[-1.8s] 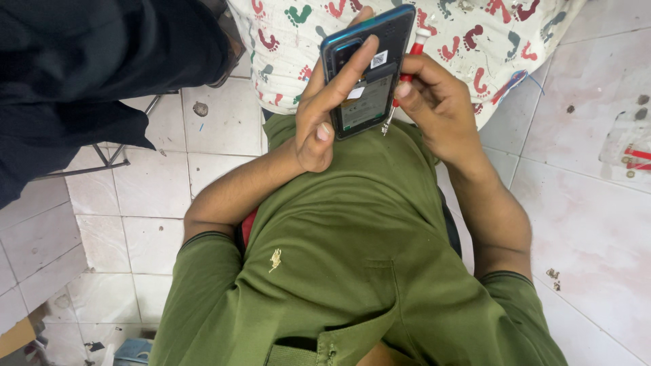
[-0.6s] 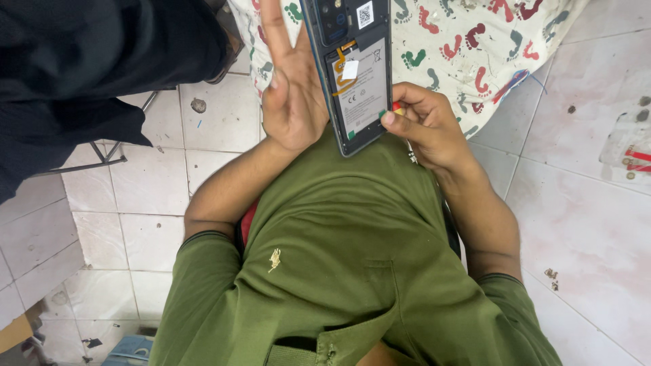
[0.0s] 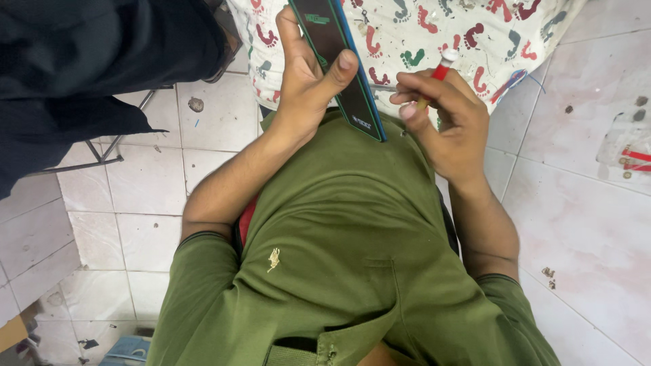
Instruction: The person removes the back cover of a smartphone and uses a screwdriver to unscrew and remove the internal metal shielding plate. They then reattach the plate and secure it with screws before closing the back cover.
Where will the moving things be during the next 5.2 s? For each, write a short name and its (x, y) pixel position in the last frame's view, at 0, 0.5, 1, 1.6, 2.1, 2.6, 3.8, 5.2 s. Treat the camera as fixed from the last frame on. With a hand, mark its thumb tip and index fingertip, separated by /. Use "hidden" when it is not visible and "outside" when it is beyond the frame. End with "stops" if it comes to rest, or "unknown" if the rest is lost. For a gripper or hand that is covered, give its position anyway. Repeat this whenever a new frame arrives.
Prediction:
blue smartphone with exposed battery: (339, 61) (354, 67) (398, 120) (403, 125) (411, 91) (364, 74) (364, 97) (366, 101)
red and yellow precision screwdriver: (429, 89) (422, 95) (497, 108) (462, 104) (499, 52) (388, 158) (477, 103) (471, 113)
left hand: (346, 64)/(316, 11) (352, 61)/(344, 36) (369, 118)/(378, 102) (392, 135)/(397, 115) (375, 110)/(383, 68) (341, 35)/(371, 17) (385, 116)/(376, 105) (384, 120)/(373, 110)
right hand: (404, 105)/(405, 80) (388, 113)/(400, 78) (411, 137)/(453, 90) (406, 136)/(423, 107) (455, 86)/(462, 73) (365, 151)/(362, 146) (465, 109)/(566, 99) (468, 107)/(549, 95)

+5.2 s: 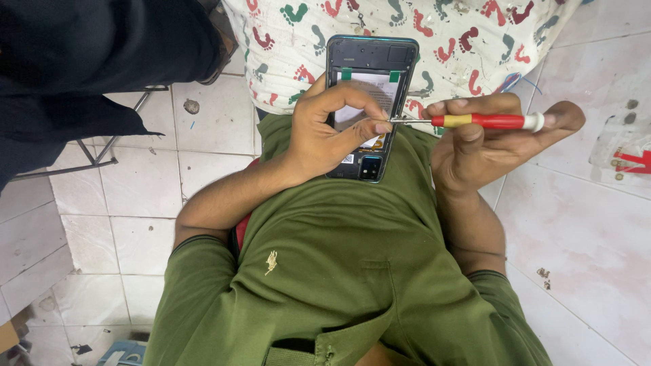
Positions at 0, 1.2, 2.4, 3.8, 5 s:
blue smartphone with exposed battery: (368, 108) (378, 115) (382, 121) (382, 121) (377, 112)
red and yellow precision screwdriver: (472, 121) (472, 113) (457, 101) (486, 97) (472, 117)
left hand: (387, 127)/(375, 117) (362, 103)/(357, 36) (371, 102)/(371, 50) (369, 100)/(374, 54) (379, 111)/(377, 102)
right hand: (470, 116)/(548, 105) (449, 113)/(490, 92) (417, 100)/(446, 81) (468, 102)/(628, 120) (455, 121)/(539, 124)

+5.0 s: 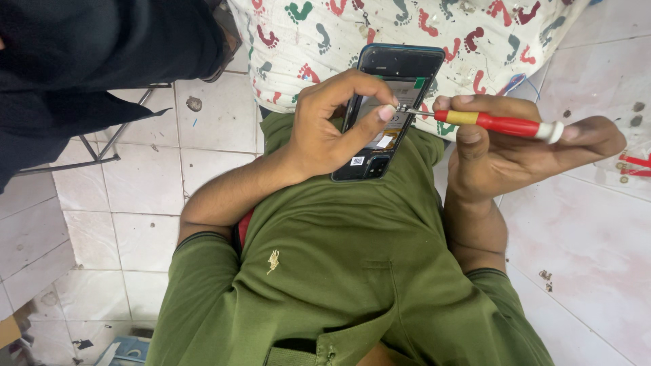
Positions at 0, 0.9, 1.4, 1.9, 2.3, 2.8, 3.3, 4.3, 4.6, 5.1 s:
red and yellow precision screwdriver: (482, 120) (488, 129) (482, 130) (468, 116) (450, 110) (468, 116) (477, 114) (442, 122) (429, 111) (441, 93)
left hand: (386, 111)/(385, 102) (387, 116)/(387, 102) (385, 112)/(384, 102) (372, 105)/(356, 24) (363, 93)/(364, 23) (376, 101)/(371, 82) (378, 112)/(368, 98) (376, 101)/(374, 26) (368, 92)/(370, 28) (370, 97)/(379, 29)
right hand: (465, 124)/(552, 128) (473, 134)/(611, 145) (468, 131)/(602, 141) (441, 115)/(506, 99) (428, 109)/(497, 111) (451, 115)/(575, 119) (463, 112)/(591, 106) (422, 114)/(450, 97) (402, 104)/(449, 82) (423, 92)/(513, 99)

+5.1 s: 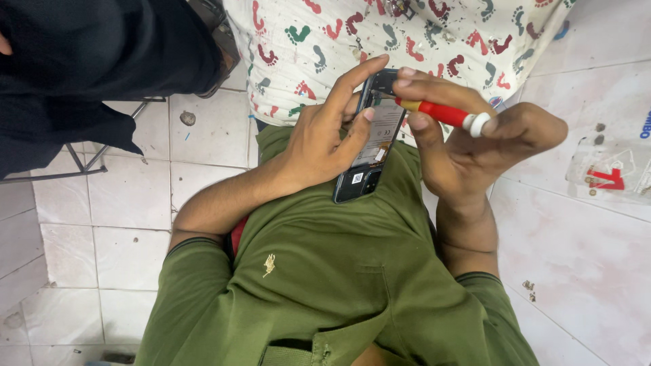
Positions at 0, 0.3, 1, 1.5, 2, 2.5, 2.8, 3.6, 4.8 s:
red and yellow precision screwdriver: (428, 109) (430, 104) (442, 97) (458, 118) (450, 126) (453, 138) (451, 140) (465, 116) (447, 105)
left hand: (366, 114)/(374, 56) (366, 111)/(372, 56) (365, 107)/(371, 51) (375, 116)/(376, 101) (369, 109)/(374, 102) (363, 108)/(370, 103) (364, 108)/(369, 104) (362, 119)/(357, 50) (369, 118)/(366, 66)
right hand: (413, 108)/(488, 114) (401, 100)/(478, 111) (420, 100)/(497, 112) (440, 121)/(521, 121) (434, 129)/(509, 135) (435, 139)/(485, 116) (433, 141)/(478, 116) (442, 112)/(520, 142) (426, 107)/(498, 117)

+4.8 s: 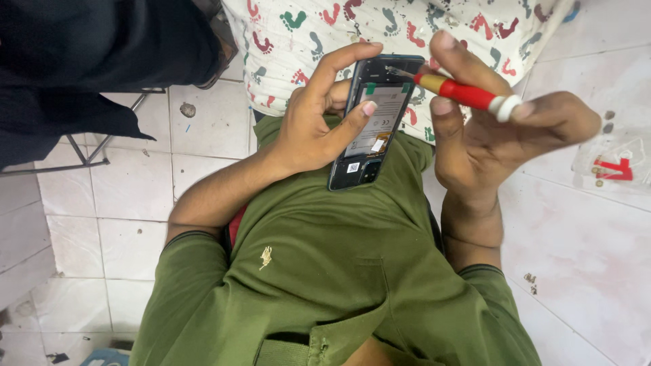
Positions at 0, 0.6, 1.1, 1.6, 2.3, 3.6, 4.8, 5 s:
red and yellow precision screwdriver: (452, 89) (440, 106) (484, 101) (466, 121) (458, 115) (504, 105) (482, 90) (484, 93)
left hand: (369, 105)/(365, 49) (366, 102)/(362, 52) (381, 118)/(386, 74) (373, 110)/(370, 102) (372, 117)/(369, 105) (381, 132)/(363, 40) (367, 116)/(352, 34) (370, 112)/(345, 30)
right hand: (428, 93)/(507, 102) (402, 95)/(482, 116) (465, 107)/(554, 100) (451, 125)/(534, 122) (439, 124)/(516, 119) (490, 98)/(576, 121) (462, 86)/(545, 113) (455, 98)/(540, 119)

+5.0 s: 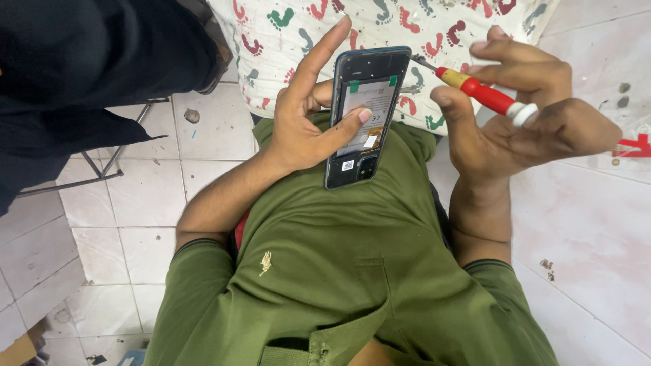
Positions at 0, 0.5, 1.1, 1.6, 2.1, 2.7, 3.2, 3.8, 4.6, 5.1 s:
blue smartphone with exposed battery: (365, 115) (362, 115) (375, 107) (408, 94) (347, 92) (360, 106) (360, 109) (365, 107) (361, 108) (361, 110)
red and yellow precision screwdriver: (473, 86) (466, 79) (498, 71) (554, 94) (501, 87) (461, 93) (468, 109) (467, 107) (403, 111) (462, 103)
left hand: (361, 111)/(330, 30) (359, 107)/(333, 18) (378, 112)/(373, 48) (367, 143)/(390, 94) (350, 55)/(325, 8) (379, 101)/(372, 88) (375, 108)/(368, 95) (364, 104)/(382, 62) (347, 99)/(374, 39) (377, 108)/(374, 92)
right hand: (444, 93)/(534, 110) (441, 77)/(530, 96) (473, 58)/(563, 73) (552, 85)/outside (511, 93)/(591, 63) (453, 100)/(530, 86) (460, 117)/(542, 106) (444, 105)/(539, 118) (393, 115)/(459, 123) (451, 108)/(540, 104)

